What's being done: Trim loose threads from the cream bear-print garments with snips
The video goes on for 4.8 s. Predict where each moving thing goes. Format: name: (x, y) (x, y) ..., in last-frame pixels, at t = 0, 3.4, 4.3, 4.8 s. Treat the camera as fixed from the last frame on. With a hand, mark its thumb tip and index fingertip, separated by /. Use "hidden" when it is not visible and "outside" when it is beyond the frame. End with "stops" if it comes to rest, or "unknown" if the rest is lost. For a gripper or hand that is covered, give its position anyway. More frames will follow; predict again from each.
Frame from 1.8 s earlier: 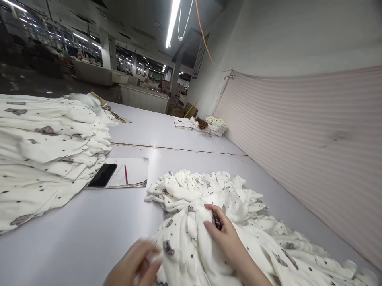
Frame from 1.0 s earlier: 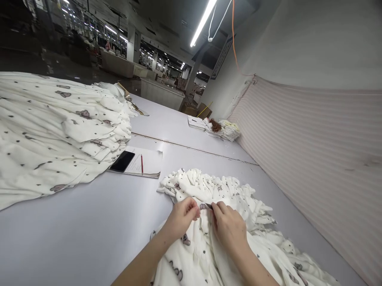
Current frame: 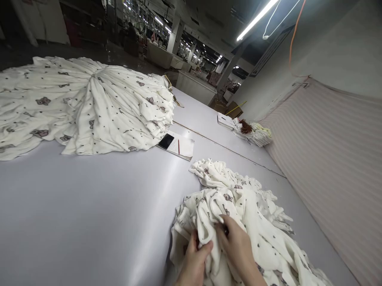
black thread snips: (226, 230) (203, 204) (214, 203) (215, 205)
bundle of cream bear-print garments: (236, 226) (239, 210) (246, 202) (241, 203)
left hand: (213, 238)/(203, 222) (201, 224)/(200, 219) (202, 204)/(205, 203) (201, 203)/(206, 203)
right hand: (222, 224)/(221, 215) (199, 204)/(199, 202) (213, 204)/(209, 200) (213, 203)/(210, 201)

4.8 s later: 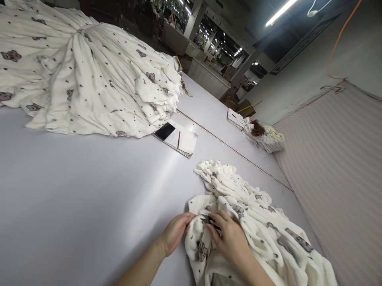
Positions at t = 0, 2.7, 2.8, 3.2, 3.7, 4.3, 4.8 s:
black thread snips: (213, 223) hidden hidden hidden hidden (269, 237) (271, 245)
bundle of cream bear-print garments: (251, 230) (281, 252) (278, 250) (287, 253) (304, 262) (311, 265) (313, 264)
left hand: (193, 219)/(200, 219) (244, 241)/(244, 235) (242, 247)/(243, 241) (230, 228)/(228, 229) (265, 266)/(262, 262) (248, 228)/(245, 232) (252, 232)/(249, 239)
right hand: (210, 221)/(206, 217) (235, 231)/(229, 225) (244, 238)/(236, 225) (267, 245)/(258, 228) (289, 226)/(282, 222) (266, 238)/(266, 237) (267, 242)/(260, 234)

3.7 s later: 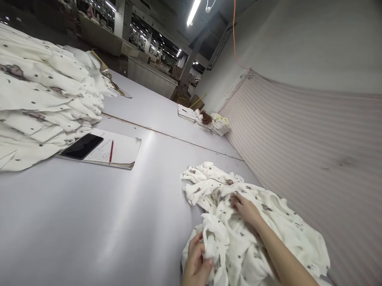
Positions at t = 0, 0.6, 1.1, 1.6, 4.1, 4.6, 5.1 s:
black thread snips: hidden (219, 222) (221, 230) (247, 237) (237, 189) (247, 195) (260, 203)
bundle of cream bear-print garments: (248, 230) (253, 228) (254, 228) (252, 230) (251, 221) (252, 235) (266, 245)
left hand: (214, 262)/(214, 257) (197, 225)/(196, 231) (200, 229)/(199, 238) (230, 272)/(237, 273) (218, 241)/(222, 240) outside/(253, 279) unknown
right hand: (236, 199)/(231, 198) (218, 224)/(217, 224) (217, 230)/(212, 224) (238, 230)/(247, 245) (230, 194)/(230, 193) (218, 233)/(221, 237) (247, 206)/(247, 209)

